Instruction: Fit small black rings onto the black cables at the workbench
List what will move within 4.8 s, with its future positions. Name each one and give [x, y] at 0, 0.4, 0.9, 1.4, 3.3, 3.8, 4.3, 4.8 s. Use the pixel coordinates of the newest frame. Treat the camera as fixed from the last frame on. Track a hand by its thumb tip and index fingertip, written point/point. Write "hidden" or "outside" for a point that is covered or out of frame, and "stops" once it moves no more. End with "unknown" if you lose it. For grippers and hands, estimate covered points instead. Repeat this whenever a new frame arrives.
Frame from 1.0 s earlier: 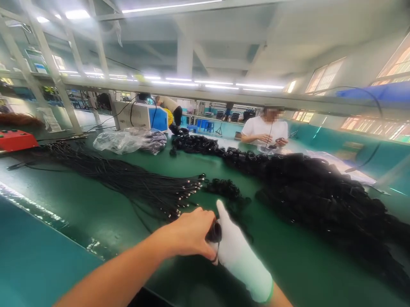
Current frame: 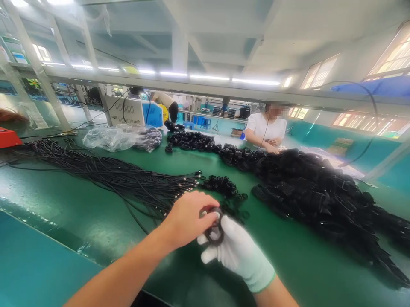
black cable: [214, 227] [210, 230] [207, 232] [212, 235] hidden hidden hidden hidden
black cable: hidden hidden hidden hidden [128, 185] [135, 173] [196, 209] [206, 247]
small black ring: [216, 232] [207, 231] [205, 234] [209, 236] hidden hidden hidden hidden
left hand: [212, 215]/[221, 209] [199, 215]/[218, 213] [198, 217]/[211, 214] [203, 227]/[214, 213] [133, 185]/[131, 180] [131, 176]/[139, 175] [176, 192]/[184, 192] [205, 227]/[202, 238]
right hand: [224, 218]/[205, 219] [217, 220]/[199, 224] [210, 236]/[198, 220] [216, 218]/[195, 233] unknown

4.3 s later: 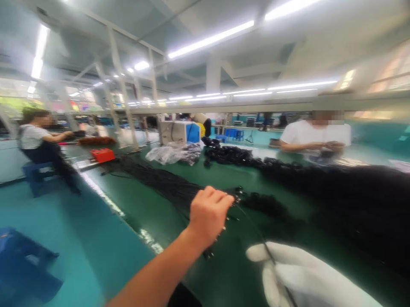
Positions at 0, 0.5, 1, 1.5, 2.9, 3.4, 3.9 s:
black cable: [251, 225] [265, 268] [273, 230] [288, 254] [292, 264] [262, 286] [269, 260]
left hand: [229, 205]/[235, 206] [261, 246]/[258, 257] [248, 226]/[249, 236] [258, 288]/[254, 290] unknown
right hand: [270, 256]/[250, 254] [261, 264]/[245, 274] [304, 250]/[278, 256] [275, 234]/[256, 231] [301, 260]/[267, 244] [265, 279]/[241, 274] unknown

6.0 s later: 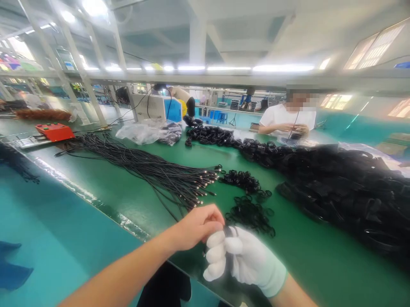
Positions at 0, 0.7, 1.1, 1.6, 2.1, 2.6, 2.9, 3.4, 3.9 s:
black cable: [229, 249] [218, 281] [220, 278] [225, 251] [227, 232] [223, 239] [224, 234] [227, 233] [257, 215]
left hand: [220, 226]/[223, 227] [204, 261]/[218, 262] [216, 268]/[233, 266] [216, 232]/[234, 237] [220, 219]/[224, 212] [219, 225]/[217, 222] [217, 222]/[217, 221] [216, 222]/[221, 225] [213, 216]/[214, 216]
right hand: [230, 245]/[217, 245] outside [223, 288]/[210, 281] [220, 277]/[209, 233] [224, 232]/[211, 225] [216, 236]/[207, 234] [212, 238]/[210, 241] [216, 239]/[212, 234] [249, 206]/[245, 202]

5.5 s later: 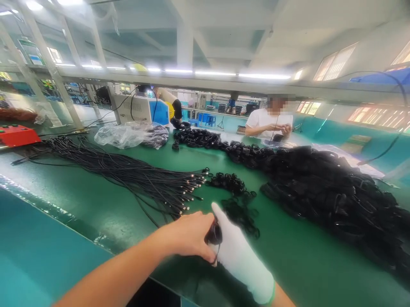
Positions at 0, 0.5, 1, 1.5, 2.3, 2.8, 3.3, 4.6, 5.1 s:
black cable: [214, 233] [231, 233] [227, 233] [217, 225] [213, 229] [216, 232] [208, 230] hidden hidden
small black ring: [216, 251] [224, 238] [221, 236] [214, 226] [211, 230] [213, 234] [206, 231] hidden hidden
left hand: [212, 258]/[215, 236] [215, 225]/[214, 226] [214, 224]/[228, 209] [205, 213]/[219, 204] [202, 214]/[213, 212] [204, 226]/[215, 208] [203, 224]/[209, 215] [180, 222]/[184, 221] [163, 171]/[162, 166]
right hand: [209, 245]/[212, 207] [232, 248]/[214, 221] [230, 252]/[204, 230] [223, 208]/[208, 225] [216, 227]/[203, 224] [219, 213]/[200, 230] [212, 226]/[203, 224] unknown

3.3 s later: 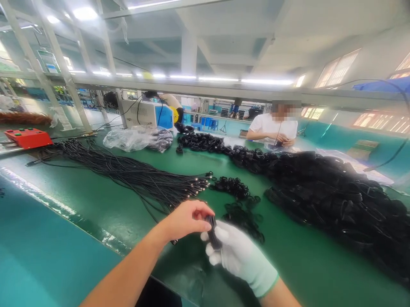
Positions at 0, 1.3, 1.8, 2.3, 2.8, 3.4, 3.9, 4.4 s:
black cable: hidden hidden hidden hidden hidden [164, 168] [137, 193] [206, 254]
left hand: [209, 227]/[215, 218] [186, 223]/[190, 223] [168, 174]/[167, 169] [164, 172]/[164, 168] [157, 191]/[156, 186] [167, 165]/[166, 162] [133, 191]/[138, 189] [195, 241]/[201, 238]

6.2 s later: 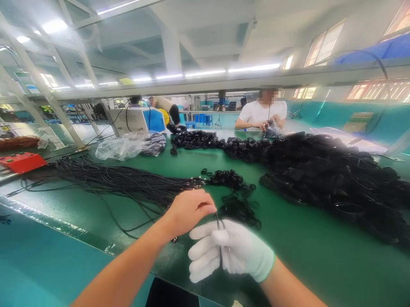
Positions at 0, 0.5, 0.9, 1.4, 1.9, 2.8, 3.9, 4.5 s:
black cable: [220, 239] [219, 240] [227, 230] [218, 240] [224, 227] [217, 234] [208, 253] [208, 251]
left hand: [212, 207]/[212, 215] [213, 235]/[207, 234] unknown
right hand: [218, 232]/[197, 232] [216, 231]/[199, 232] [228, 224]/[213, 221] [211, 229]/[200, 224] [224, 216]/[210, 210] [215, 220]/[203, 210] [199, 247]/[190, 246] [207, 244]/[194, 250]

